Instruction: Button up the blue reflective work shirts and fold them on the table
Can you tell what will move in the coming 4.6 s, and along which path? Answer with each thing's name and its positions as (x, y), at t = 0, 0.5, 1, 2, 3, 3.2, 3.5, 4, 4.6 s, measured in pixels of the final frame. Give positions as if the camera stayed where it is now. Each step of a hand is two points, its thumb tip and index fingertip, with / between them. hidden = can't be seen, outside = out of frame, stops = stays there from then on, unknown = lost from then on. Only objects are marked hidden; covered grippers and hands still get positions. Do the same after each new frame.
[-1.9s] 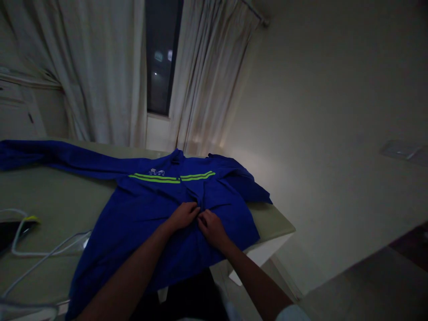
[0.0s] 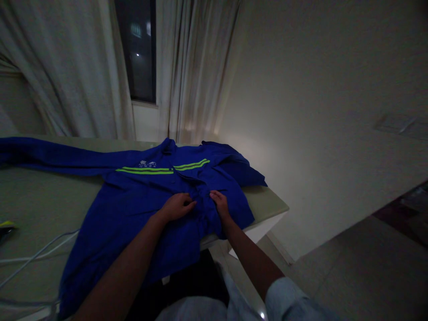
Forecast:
left hand: (197, 202)/(189, 211) (186, 211)/(186, 210) (188, 206)/(193, 202) (190, 203)/(196, 199) (189, 200)/(192, 203) stops
right hand: (209, 192)/(207, 196) (198, 202)/(198, 204) (200, 199)/(199, 202) (199, 198)/(198, 204) (197, 203)/(197, 201) stops

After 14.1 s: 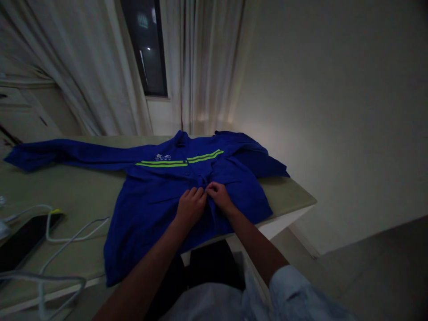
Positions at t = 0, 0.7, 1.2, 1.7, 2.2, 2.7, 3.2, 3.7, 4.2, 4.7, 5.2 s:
left hand: (202, 199)/(205, 201) (201, 198)/(201, 199) (202, 196)/(200, 198) (203, 195)/(203, 190) (204, 197)/(203, 196) (202, 197)/(203, 192) (199, 210)/(200, 197) (196, 182)/(194, 182) (196, 185)/(196, 184) (196, 185)/(197, 183) (195, 183)/(200, 181)
right hand: (206, 191)/(207, 193) (202, 194)/(202, 195) (203, 191)/(203, 193) (206, 188)/(204, 193) (205, 188)/(203, 196) (207, 187)/(204, 191) (202, 188)/(199, 180) (206, 179)/(201, 176) (204, 181)/(202, 174) (203, 182)/(201, 178) (202, 182)/(201, 181)

